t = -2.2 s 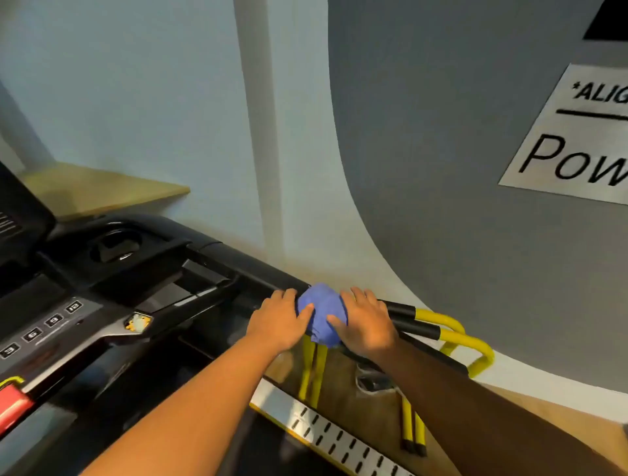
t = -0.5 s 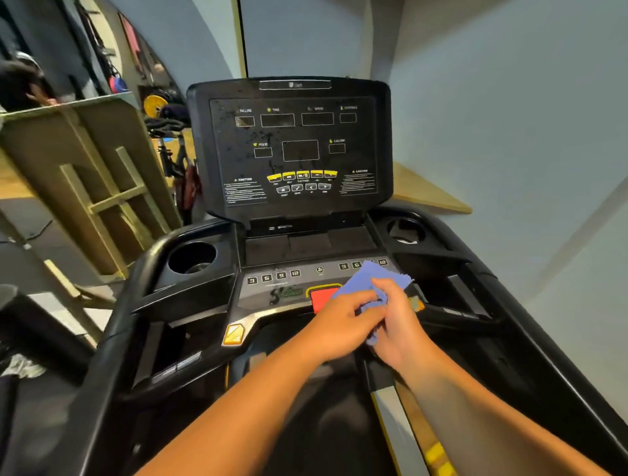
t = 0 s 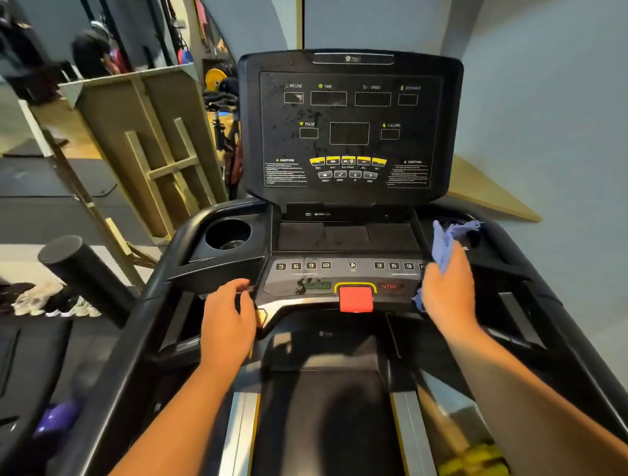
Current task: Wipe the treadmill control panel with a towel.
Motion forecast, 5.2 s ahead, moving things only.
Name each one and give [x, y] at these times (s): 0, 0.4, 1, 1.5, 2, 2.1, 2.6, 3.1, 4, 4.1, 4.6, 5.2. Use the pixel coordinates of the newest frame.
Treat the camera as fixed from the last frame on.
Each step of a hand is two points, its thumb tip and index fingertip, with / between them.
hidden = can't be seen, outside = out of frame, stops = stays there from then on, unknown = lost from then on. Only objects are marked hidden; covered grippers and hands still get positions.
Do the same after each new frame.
blue towel: [442, 250] [349, 271] [300, 268] [295, 280] [278, 288] [285, 292] [316, 277] [333, 265] [342, 272] [365, 267] [320, 279] [311, 291]
left hand: [245, 295]/[248, 282] [226, 309]/[233, 299] [225, 311]/[236, 302] [226, 313]/[234, 304] [225, 314]/[237, 306] [226, 313]/[237, 305] [228, 312]/[238, 304] [234, 318]/[233, 321] [261, 300]/[253, 321] [274, 306]/[255, 320] [287, 323]/[252, 308] [281, 325]/[254, 315]
right hand: [437, 260]/[438, 236] [314, 278]/[345, 252] [268, 290]/[294, 259] [268, 311]/[283, 275] [255, 324]/[267, 289] [270, 324]/[280, 287] [297, 309]/[308, 272] [315, 297]/[328, 261] [328, 301]/[337, 268] [344, 294]/[358, 266] [306, 327]/[314, 272] [298, 326]/[305, 288]

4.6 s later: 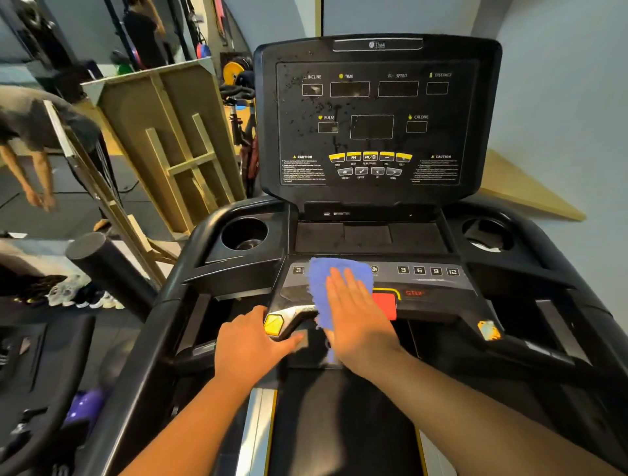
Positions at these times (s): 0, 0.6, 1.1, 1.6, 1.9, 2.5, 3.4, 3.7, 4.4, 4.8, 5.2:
blue towel: [339, 285] [330, 297] [343, 272] [324, 273] [341, 282] [403, 269] [439, 273] [404, 280] [424, 269] [456, 272] [462, 280]
right hand: [325, 335]/[333, 277] [316, 334]/[324, 293] [309, 306]/[331, 266] [294, 301]/[316, 263] [326, 326]/[336, 283] [372, 287]/[404, 267] [405, 295]/[435, 267] [387, 315]/[400, 281] [390, 295]/[411, 269] [419, 292]/[447, 269] [426, 303]/[455, 275]

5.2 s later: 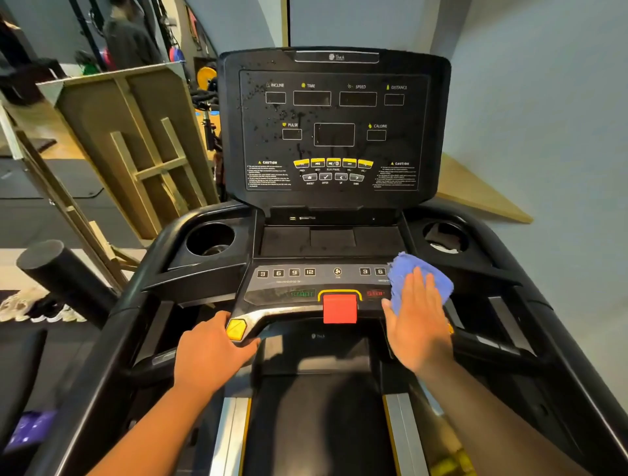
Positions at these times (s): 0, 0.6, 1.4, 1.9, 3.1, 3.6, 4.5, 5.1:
blue towel: [419, 280] [407, 274] [350, 276] [306, 272] [429, 280] [267, 289] [350, 281] [282, 288]
left hand: [260, 335]/[232, 317] [261, 335]/[231, 314] [262, 335]/[238, 323] [261, 336]/[236, 327] [261, 333]/[237, 319] [261, 333]/[233, 333] [261, 335]/[236, 318] [267, 262]/[273, 259]
right hand: [387, 303]/[414, 275] [372, 294]/[397, 271] [319, 302]/[345, 272] [277, 301]/[295, 263] [392, 286]/[425, 278] [256, 316]/[263, 282] [314, 292]/[346, 264] [295, 256]/[285, 260]

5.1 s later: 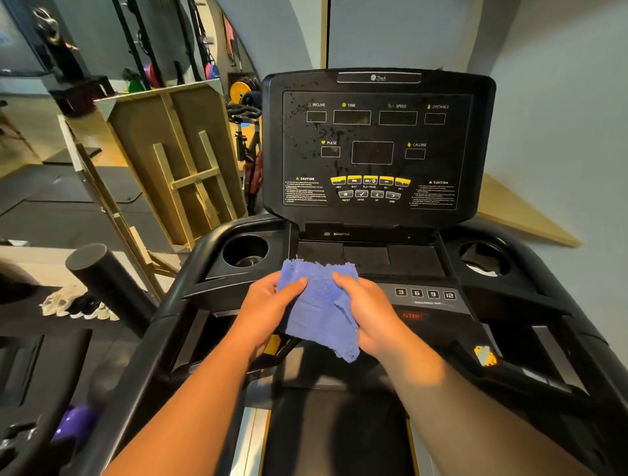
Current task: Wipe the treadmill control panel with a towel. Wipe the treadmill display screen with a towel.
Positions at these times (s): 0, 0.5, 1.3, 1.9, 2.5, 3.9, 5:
blue towel: [320, 306] [313, 297] [425, 288] [449, 332] [307, 282] [393, 308] [507, 110]
left hand: [306, 279]/[311, 276] [346, 311]/[312, 283] [436, 303]/[428, 280] [469, 374]/[475, 339] [326, 282]/[323, 285] [351, 245]/[377, 267] [294, 240]/[290, 228]
right hand: [333, 274]/[322, 277] [390, 301]/[387, 286] [514, 353]/[511, 329] [519, 400]/[525, 367] [514, 382]/[524, 385] [399, 287]/[391, 286] [491, 124]/[482, 129]

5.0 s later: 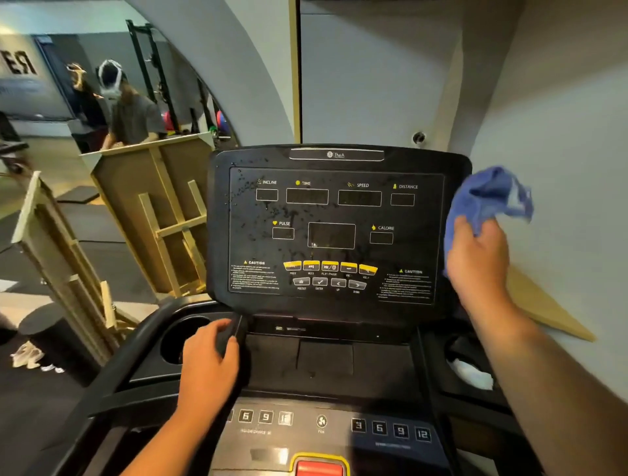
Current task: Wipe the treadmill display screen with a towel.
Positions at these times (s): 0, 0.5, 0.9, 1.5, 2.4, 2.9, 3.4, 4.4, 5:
blue towel: [481, 203] [388, 253] [407, 197] [410, 202] [388, 259] [368, 254] [362, 223] [328, 211] [291, 215]
left hand: [233, 341]/[231, 324] [241, 337]/[241, 324] [250, 340]/[241, 317] [215, 339]/[211, 363] stops
right hand: [462, 218]/[453, 221] [367, 281]/[383, 242] [381, 215]/[403, 185] [383, 221]/[396, 190] [378, 282]/[369, 247] [346, 278]/[346, 242] [333, 243]/[346, 207] [296, 227]/[309, 193] [265, 242]/[266, 205]

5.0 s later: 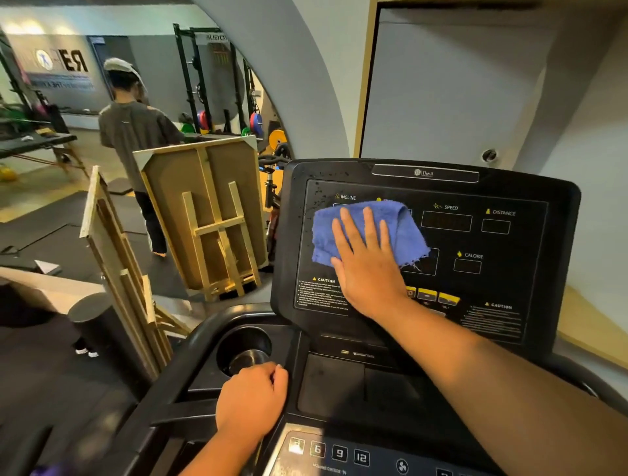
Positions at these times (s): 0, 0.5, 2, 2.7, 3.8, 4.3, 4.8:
blue towel: [368, 234] [413, 226] [432, 241] [354, 287] [328, 182] [351, 173] [388, 187]
right hand: [337, 259]/[341, 221] [376, 239]/[396, 205] [396, 256]/[410, 222] [340, 321]/[326, 294] [311, 203]/[302, 167] [340, 194]/[334, 153] [379, 210]/[379, 173]

